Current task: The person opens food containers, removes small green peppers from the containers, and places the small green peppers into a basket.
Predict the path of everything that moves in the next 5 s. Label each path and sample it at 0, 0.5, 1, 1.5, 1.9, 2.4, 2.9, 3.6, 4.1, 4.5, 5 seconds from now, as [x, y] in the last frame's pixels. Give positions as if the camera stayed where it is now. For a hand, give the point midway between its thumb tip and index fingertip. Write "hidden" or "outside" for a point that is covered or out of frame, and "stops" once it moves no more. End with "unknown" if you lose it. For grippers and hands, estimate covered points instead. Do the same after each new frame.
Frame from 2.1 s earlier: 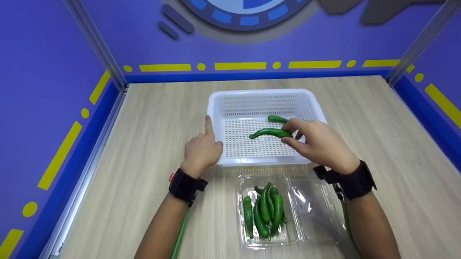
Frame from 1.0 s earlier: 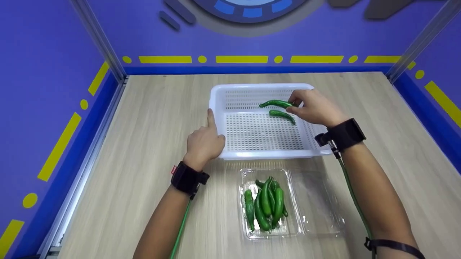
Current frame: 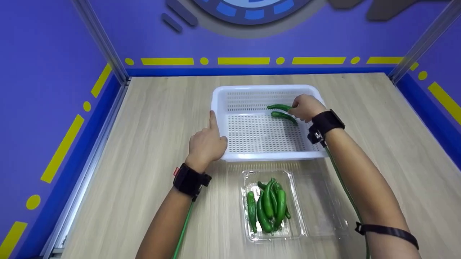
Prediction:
right hand: [293, 115] [294, 118] [298, 119] [298, 120] [297, 118] [298, 114] [294, 106] [289, 115] [286, 127] [276, 149] [269, 187]

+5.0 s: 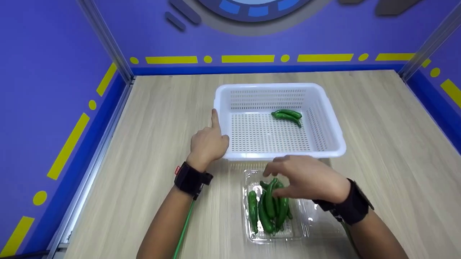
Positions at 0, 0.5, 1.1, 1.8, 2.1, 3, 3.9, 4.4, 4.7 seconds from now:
right hand: [271, 188] [269, 196] [270, 195] [275, 193] [273, 195] [275, 198] [279, 196] [284, 197] [283, 195]

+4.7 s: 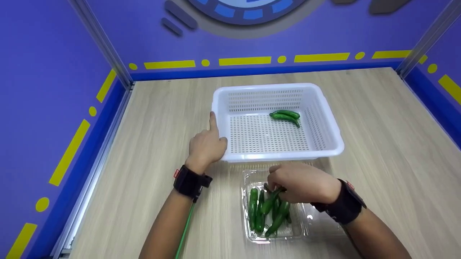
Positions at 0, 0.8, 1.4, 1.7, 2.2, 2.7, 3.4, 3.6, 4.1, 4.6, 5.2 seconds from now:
green pepper with thin stem: [270, 201] [260, 163] [265, 138] [268, 137] [277, 122] [278, 106] [283, 106] [285, 107] [284, 109] [284, 108] [282, 113]
right hand: [282, 195] [270, 166] [277, 141] [280, 141] [290, 127] [289, 110] [295, 109] [297, 110] [298, 112] [298, 112] [293, 112]

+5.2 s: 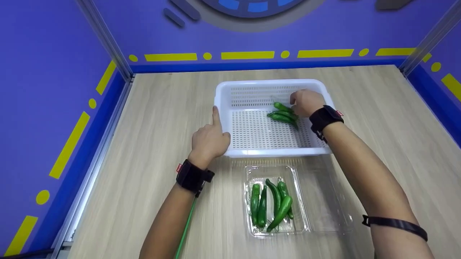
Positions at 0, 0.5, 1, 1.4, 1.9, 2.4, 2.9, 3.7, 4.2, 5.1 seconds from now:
right hand: [296, 108] [285, 113] [285, 107] [282, 114] [285, 130] [269, 172] [266, 201] [266, 205] [269, 197] [273, 196]

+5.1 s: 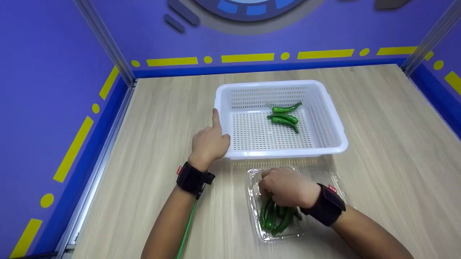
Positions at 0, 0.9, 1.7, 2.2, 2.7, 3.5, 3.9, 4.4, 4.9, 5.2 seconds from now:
slender green pepper: [264, 207] [268, 192] [270, 159] [280, 145] [282, 124] [282, 114] [284, 122] [285, 130] [285, 127] [285, 125]
right hand: [274, 198] [280, 188] [283, 162] [292, 149] [295, 131] [297, 118] [300, 126] [303, 134] [303, 132] [302, 130]

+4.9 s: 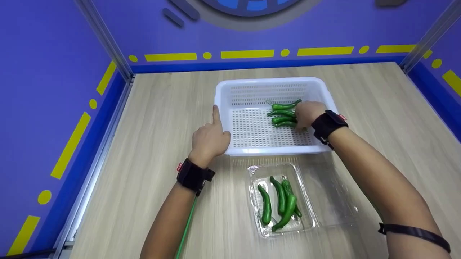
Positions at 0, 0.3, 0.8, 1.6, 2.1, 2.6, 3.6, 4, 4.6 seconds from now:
right hand: [303, 129] [302, 127] [301, 124] [297, 116] [291, 126] [282, 156] [275, 191] [274, 196] [270, 203]

